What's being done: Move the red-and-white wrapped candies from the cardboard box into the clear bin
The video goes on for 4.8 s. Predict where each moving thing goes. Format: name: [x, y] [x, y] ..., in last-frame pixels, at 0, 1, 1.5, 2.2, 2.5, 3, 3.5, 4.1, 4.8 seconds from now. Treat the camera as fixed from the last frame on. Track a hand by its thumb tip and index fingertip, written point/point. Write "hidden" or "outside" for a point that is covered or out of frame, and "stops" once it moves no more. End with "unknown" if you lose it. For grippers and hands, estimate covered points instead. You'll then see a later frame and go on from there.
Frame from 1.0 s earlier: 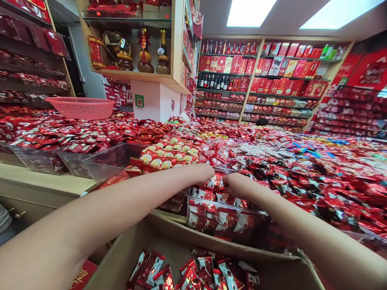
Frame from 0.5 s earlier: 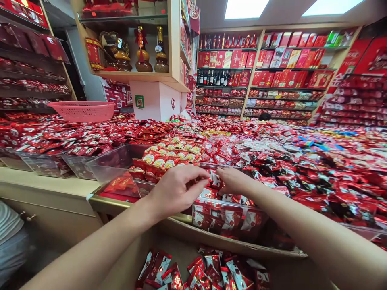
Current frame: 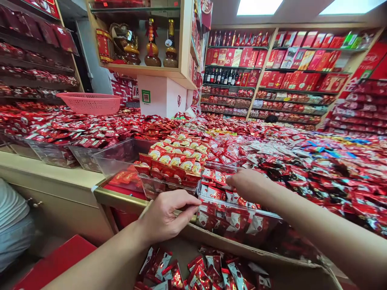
left hand: [194, 209]/[203, 205] [195, 219]/[201, 218] [196, 219]/[200, 220] [195, 221]/[201, 221] [196, 221]/[201, 220] [199, 221]/[202, 219] [200, 220]/[204, 218] [201, 222]/[204, 220] [209, 199]/[217, 198]
right hand: [239, 186]/[233, 190] [219, 196]/[215, 198] [217, 200]/[220, 196] [213, 197]/[207, 192] [220, 197]/[218, 192] outside outside outside [263, 189]/[258, 180]

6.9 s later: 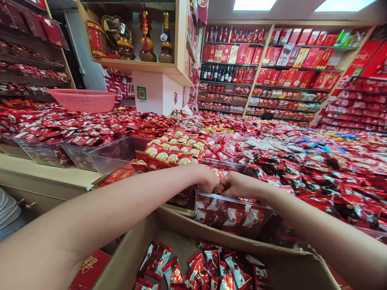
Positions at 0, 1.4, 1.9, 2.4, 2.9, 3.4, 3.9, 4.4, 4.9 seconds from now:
left hand: [207, 199]/[211, 201] [211, 204]/[214, 202] [214, 209]/[220, 208] [217, 214]/[217, 208] [219, 204]/[221, 203] [218, 190]/[219, 188] unknown
right hand: [224, 197]/[218, 199] [232, 203]/[229, 203] [241, 205]/[234, 205] [240, 200]/[238, 200] [242, 192]/[240, 191] [242, 183]/[235, 185] [236, 192]/[228, 189] [244, 195]/[236, 194] [232, 195]/[224, 187]

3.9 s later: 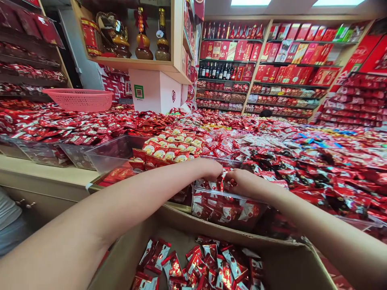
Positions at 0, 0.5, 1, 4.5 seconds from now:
right hand: [231, 188]/[224, 185] [239, 191]/[232, 190] [227, 191]/[220, 183] [165, 262]/[154, 262]

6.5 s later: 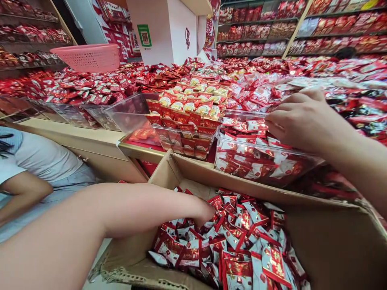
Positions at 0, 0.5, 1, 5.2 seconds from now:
red-and-white wrapped candy: hidden [240, 213] [260, 187] hidden
left hand: [219, 224]/[213, 219] [238, 213]/[238, 204] [259, 177]/[246, 177] [208, 219]/[208, 219]
right hand: [270, 121]/[279, 130] [276, 116]/[270, 121] [270, 178]/[258, 183] [241, 125]/[244, 128]

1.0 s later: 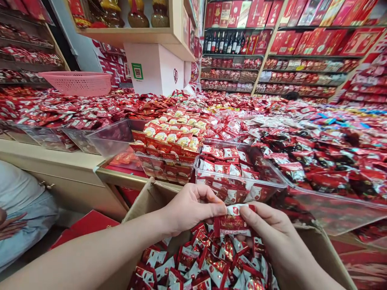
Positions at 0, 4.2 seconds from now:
left hand: [231, 210]/[222, 210] [191, 258]/[191, 258]
right hand: [241, 211]/[233, 216] [219, 157]/[221, 160]

